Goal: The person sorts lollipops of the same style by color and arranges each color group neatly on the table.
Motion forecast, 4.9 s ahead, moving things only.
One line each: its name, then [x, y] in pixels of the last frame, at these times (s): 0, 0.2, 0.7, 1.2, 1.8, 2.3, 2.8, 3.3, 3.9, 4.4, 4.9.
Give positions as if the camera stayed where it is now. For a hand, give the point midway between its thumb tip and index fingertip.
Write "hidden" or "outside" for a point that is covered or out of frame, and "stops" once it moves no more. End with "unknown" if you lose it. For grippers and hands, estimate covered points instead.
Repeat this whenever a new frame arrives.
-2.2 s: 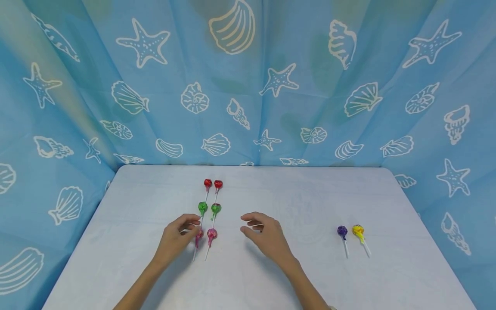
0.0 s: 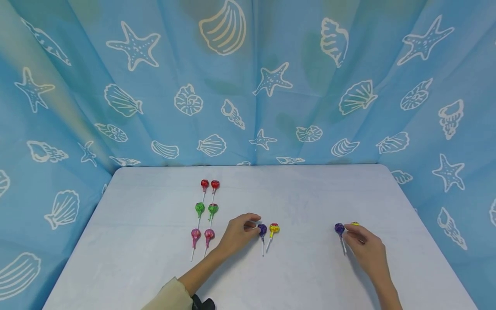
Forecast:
purple lollipop: [262, 233] [262, 233] [263, 233] [262, 233] [253, 220] [240, 198] [236, 189] stops
purple lollipop: [340, 232] [341, 231] [340, 231] [335, 232] [334, 233] [334, 233] [333, 233] [333, 233] [332, 233] [306, 210] [274, 192]
left hand: [263, 222] [265, 223] [266, 225] [266, 226] [257, 213] [244, 192] [240, 184] stops
right hand: [345, 227] [343, 225] [341, 225] [336, 225] [334, 225] [334, 225] [334, 225] [335, 225] [333, 224] [308, 202] [277, 186]

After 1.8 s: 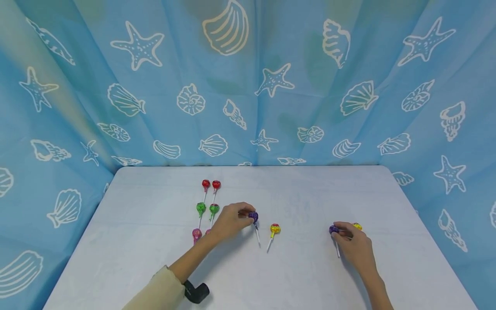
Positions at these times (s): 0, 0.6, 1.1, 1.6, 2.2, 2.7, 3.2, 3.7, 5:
purple lollipop: [254, 220] [241, 198] [238, 190] stops
purple lollipop: [335, 233] [335, 234] [335, 234] [335, 234] [334, 234] [308, 210] [275, 192] [255, 189] [246, 188]
left hand: [258, 213] [245, 192] [241, 184] stops
right hand: [335, 226] [335, 226] [335, 226] [336, 226] [334, 225] [309, 203] [278, 187] [259, 182] [250, 181]

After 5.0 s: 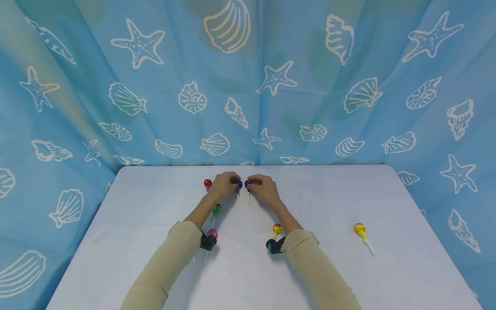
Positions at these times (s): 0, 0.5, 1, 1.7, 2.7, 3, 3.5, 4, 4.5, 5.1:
yellow lollipop with red top: [277, 231] [277, 231] [277, 231] [277, 231] [277, 231] [277, 231] [277, 231] [278, 232] [277, 232] [258, 221]
left hand: [243, 181] [244, 180] [242, 179] [246, 183] [275, 213] [281, 219] [285, 225] [282, 226] [281, 225] [263, 215]
right hand: [252, 181] [252, 181] [253, 181] [265, 185] [323, 201] [341, 208] [357, 219] [357, 224] stops

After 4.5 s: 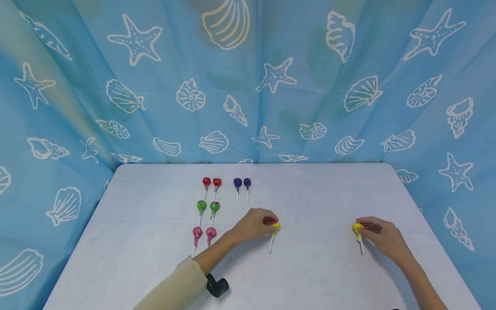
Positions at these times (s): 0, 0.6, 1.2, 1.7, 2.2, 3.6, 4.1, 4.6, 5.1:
yellow lollipop with red top: [276, 230] [257, 220] [240, 212] stops
yellow lollipop: [358, 232] [358, 231] [354, 234] [349, 233] [322, 227] [252, 212] [250, 210] stops
left hand: [280, 223] [262, 214] [245, 205] [242, 204] [242, 203] [244, 203] [245, 203] [246, 202] [244, 198]
right hand: [356, 223] [355, 224] [351, 224] [348, 223] [322, 217] [255, 204] stops

